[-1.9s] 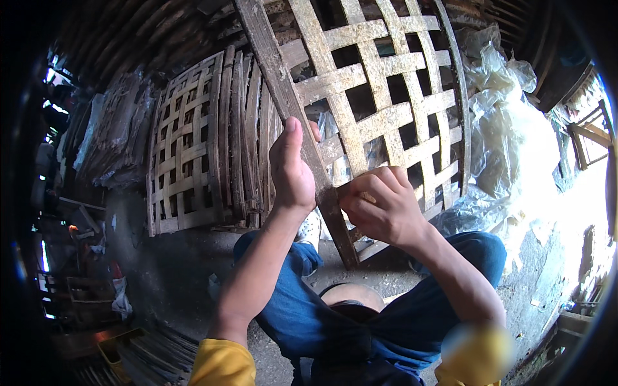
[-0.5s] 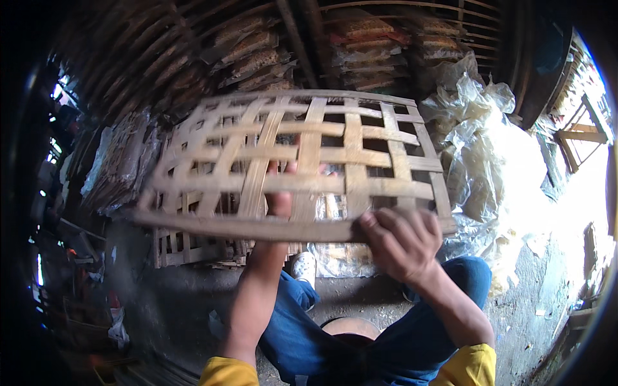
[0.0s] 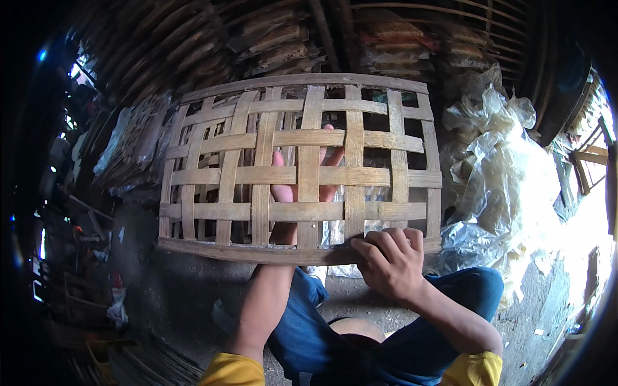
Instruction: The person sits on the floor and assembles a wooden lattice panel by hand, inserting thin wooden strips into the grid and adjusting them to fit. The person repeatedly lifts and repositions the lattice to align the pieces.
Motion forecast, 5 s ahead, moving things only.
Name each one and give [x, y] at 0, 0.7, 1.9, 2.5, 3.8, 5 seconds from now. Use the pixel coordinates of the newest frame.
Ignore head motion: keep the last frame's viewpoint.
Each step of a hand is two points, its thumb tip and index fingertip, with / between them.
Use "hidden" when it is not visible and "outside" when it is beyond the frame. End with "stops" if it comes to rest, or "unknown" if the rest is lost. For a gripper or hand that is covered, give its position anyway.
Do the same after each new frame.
woven bamboo lattice panel: [304, 164] [395, 112] [397, 118] [388, 132] [435, 137] [385, 133]
left hand: [266, 151]/[323, 130] [308, 148]/[303, 143] [318, 139]/[315, 145] [310, 148]/[302, 152] [371, 185]/[360, 188] [326, 162]/[326, 170]
right hand: [365, 256]/[357, 241] [473, 169]/[461, 174] [475, 174]/[469, 163] [472, 169]/[469, 165] [420, 179]/[418, 181] [478, 175]/[477, 168]

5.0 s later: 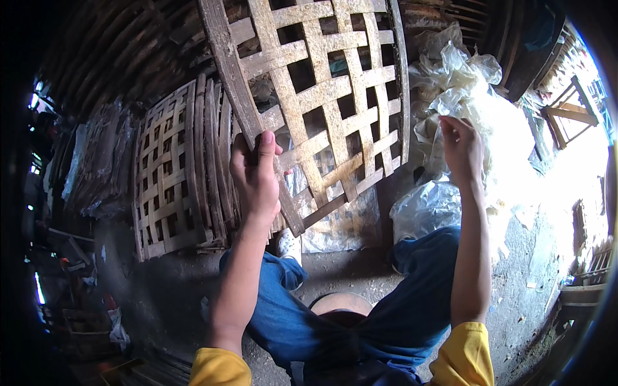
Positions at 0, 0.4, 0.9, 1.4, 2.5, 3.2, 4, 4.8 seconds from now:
woven bamboo lattice panel: [328, 92] [357, 89] [385, 100] [384, 98] [393, 102] [434, 166] [412, 115] [346, 93]
left hand: [267, 133]/[270, 142] [296, 142]/[294, 148] [319, 156]/[314, 159] [316, 156]/[312, 158] [332, 156]/[321, 163] [369, 188]/[353, 184] [338, 160]/[330, 170] [262, 138]/[276, 137]
right hand: [442, 127]/[441, 120] [396, 123]/[398, 108] [395, 124]/[397, 116] [392, 128]/[400, 126] [416, 117]/[426, 107] [499, 100]/[531, 109] [362, 158]/[387, 101] [329, 191]/[323, 139]

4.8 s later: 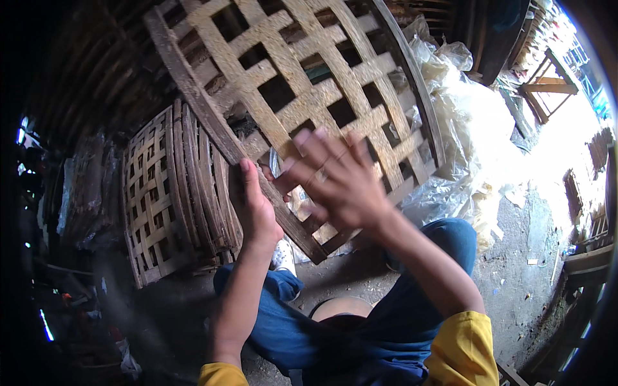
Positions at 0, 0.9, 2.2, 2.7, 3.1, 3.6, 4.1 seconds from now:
woven bamboo lattice panel: [314, 106] [309, 117] [377, 124] [328, 113] [339, 115] [340, 113] [331, 112]
left hand: [239, 160]/[253, 157] [223, 162]/[242, 157] [296, 187]/[293, 189] [246, 166]/[257, 176] [260, 173]/[268, 171] [264, 178]/[267, 172] [260, 170]/[266, 168]
right hand: [309, 203]/[296, 154] [445, 97]/[469, 77] [465, 99]/[485, 102] [421, 104]/[425, 100] [396, 116]/[399, 106] [389, 118]/[393, 114] [443, 102]/[449, 94]

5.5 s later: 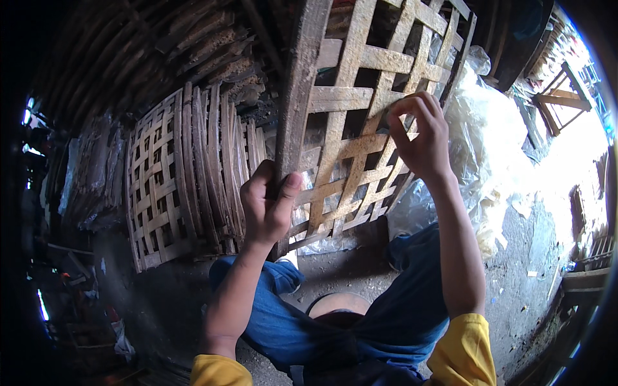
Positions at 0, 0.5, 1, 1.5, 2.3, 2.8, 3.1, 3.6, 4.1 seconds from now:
woven bamboo lattice panel: [377, 111] [339, 108] [346, 109] [337, 114] [337, 117] [346, 122] [341, 118] [314, 117] [306, 117]
left hand: [293, 177]/[290, 183] [272, 162]/[273, 166] [275, 160]/[276, 165] [268, 153]/[273, 164] [271, 144]/[282, 156] [282, 145]/[289, 155] [281, 144]/[288, 152] [243, 137]/[257, 151] [234, 138]/[249, 151]
right hand: [397, 116]/[401, 112] [430, 108]/[436, 101] [365, 129]/[365, 115] [359, 126]/[355, 111] [317, 196]/[303, 182] [318, 197]/[309, 188] [320, 194]/[310, 188] [459, 110]/[459, 104] [450, 114]/[457, 108]

